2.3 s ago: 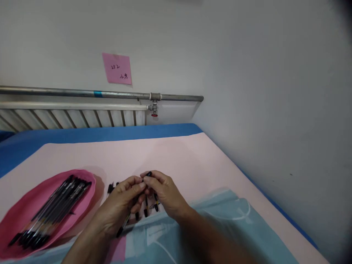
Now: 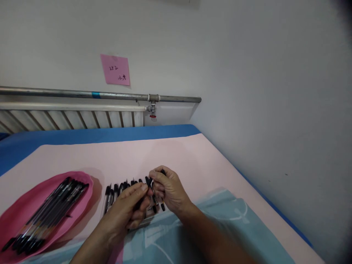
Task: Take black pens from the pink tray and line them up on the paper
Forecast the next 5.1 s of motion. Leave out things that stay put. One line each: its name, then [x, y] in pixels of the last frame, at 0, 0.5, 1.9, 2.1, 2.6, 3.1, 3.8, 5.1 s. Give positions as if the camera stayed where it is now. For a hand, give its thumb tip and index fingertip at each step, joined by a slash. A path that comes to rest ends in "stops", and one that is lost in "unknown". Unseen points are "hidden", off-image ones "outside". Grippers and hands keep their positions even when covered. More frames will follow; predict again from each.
black pen with clear barrel: [140, 201] [139, 202] [139, 199] [137, 199] [137, 202] [140, 206] [169, 187] [164, 191]
thin black ink refill: hidden hidden [153, 172] [152, 172] [168, 167] [148, 201] [171, 186] [166, 187]
clear and black pen cap: [163, 172] [163, 173] [177, 169] hidden hidden hidden hidden hidden
right hand: [151, 173]/[156, 175] [150, 174]/[156, 175] [172, 159]/[173, 160] [156, 170]/[158, 170] [175, 156]/[178, 159] [145, 182]/[145, 187] [166, 174]/[171, 177] [173, 185]/[166, 180]

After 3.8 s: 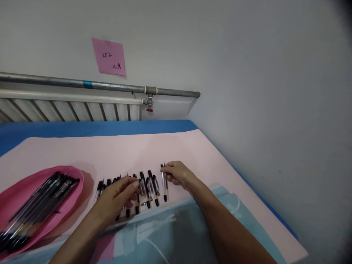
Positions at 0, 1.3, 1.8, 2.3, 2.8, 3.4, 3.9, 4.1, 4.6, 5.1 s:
clear and black pen cap: hidden hidden hidden hidden hidden hidden hidden hidden [167, 174] [163, 180]
right hand: [162, 169]/[166, 172] [168, 181]/[161, 175] [171, 177]/[165, 179] [165, 167]/[158, 164] [159, 169]/[152, 166] [159, 169]/[153, 167] [168, 179]/[163, 183] [168, 182]/[162, 187] [167, 176]/[160, 174] [166, 181]/[161, 176]

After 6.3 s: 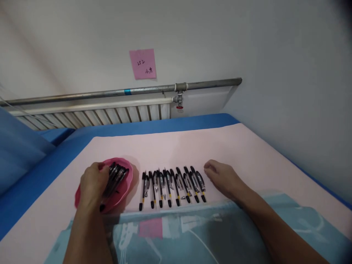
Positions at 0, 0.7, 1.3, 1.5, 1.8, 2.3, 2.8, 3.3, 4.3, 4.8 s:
black pen with clear barrel: hidden [107, 181] [105, 168] [141, 168] [180, 188] [180, 190] [180, 192] [181, 199] stops
clear and black pen cap: hidden hidden [110, 156] [148, 154] [192, 174] [214, 165] hidden hidden hidden hidden
left hand: [108, 165]/[105, 165] [113, 167]/[111, 173] [114, 160]/[112, 163] [150, 160]/[149, 161] [194, 182]/[193, 187] [192, 182]/[190, 191] [195, 182]/[191, 191] [191, 180]/[191, 192] [192, 181]/[191, 194] [194, 182]/[190, 192]
right hand: [208, 169]/[204, 171] [207, 170]/[204, 171] [207, 169]/[204, 171] [204, 165]/[200, 167] [191, 174]/[183, 173] [217, 154]/[212, 157] [189, 172]/[194, 175] [191, 172]/[188, 172] [189, 172]/[189, 173] [188, 173]/[191, 174]

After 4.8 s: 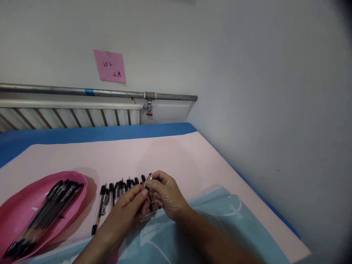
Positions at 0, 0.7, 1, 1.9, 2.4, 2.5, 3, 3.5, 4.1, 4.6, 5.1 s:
black pen with clear barrel: [137, 208] [136, 209] [137, 210] [139, 206] [140, 207] [140, 208] [144, 211] [145, 214] [172, 180] [170, 189] [166, 187]
thin black ink refill: hidden hidden hidden hidden [169, 185] [169, 185] [161, 196] [149, 213] [179, 181] [173, 188] [171, 186]
clear and black pen cap: hidden hidden hidden hidden [171, 165] [173, 163] [157, 180] [157, 182] hidden hidden hidden
left hand: [151, 189]/[148, 199] [148, 186]/[147, 198] [150, 188]/[151, 198] [149, 191]/[145, 205] [151, 193]/[149, 206] [150, 191]/[149, 203] [150, 190]/[150, 191] [152, 192]/[154, 192] [144, 185]/[148, 188] stops
right hand: [147, 180]/[151, 180] [149, 178]/[147, 179] [153, 173]/[154, 174] unknown

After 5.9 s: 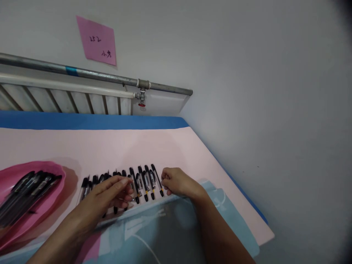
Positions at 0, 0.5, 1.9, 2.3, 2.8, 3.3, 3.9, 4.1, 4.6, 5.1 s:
black pen with clear barrel: hidden hidden hidden hidden [36, 178] [125, 192] [124, 197] [122, 198] [125, 199] [125, 202]
clear and black pen cap: hidden hidden hidden hidden [53, 157] [138, 179] [157, 164] [163, 172] hidden hidden
left hand: [130, 178]/[134, 181] [131, 179]/[134, 181] [61, 163]/[68, 163] [16, 179]/[8, 177] [48, 158]/[59, 162] [136, 184]/[138, 187] [141, 186]/[136, 200] [138, 183]/[133, 198] [138, 183]/[135, 198] [139, 183]/[137, 203]
right hand: [166, 183]/[164, 183] [169, 185]/[165, 184] [160, 165]/[158, 168] unknown

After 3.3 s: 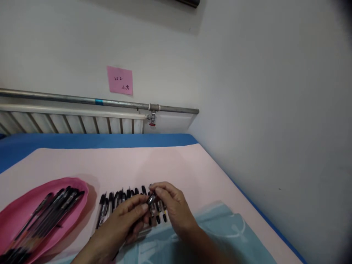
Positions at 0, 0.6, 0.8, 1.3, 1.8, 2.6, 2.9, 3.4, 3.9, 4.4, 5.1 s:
black pen with clear barrel: [140, 210] [139, 215] [138, 216] [140, 218] [140, 221] [139, 226] [139, 227] [139, 226] [138, 228] [138, 226] [138, 221]
clear and black pen cap: [152, 198] [168, 184] [174, 192] hidden hidden hidden hidden hidden hidden hidden hidden
left hand: [151, 202]/[152, 206] [155, 205]/[150, 219] [152, 202]/[148, 217] [152, 202]/[149, 218] [153, 202]/[151, 222] [152, 200]/[154, 212] [152, 200]/[152, 212] [152, 199]/[152, 213] [154, 201]/[154, 215] [151, 200]/[151, 211] [148, 200]/[146, 201]
right hand: [158, 187]/[151, 188] [173, 175]/[168, 179] [168, 181]/[168, 182] [152, 193]/[156, 197] [152, 193]/[157, 195] [152, 193]/[153, 192] [153, 193]/[151, 191] [152, 192]/[155, 192] [159, 186]/[159, 185] [153, 194]/[153, 193] [156, 190]/[157, 191]

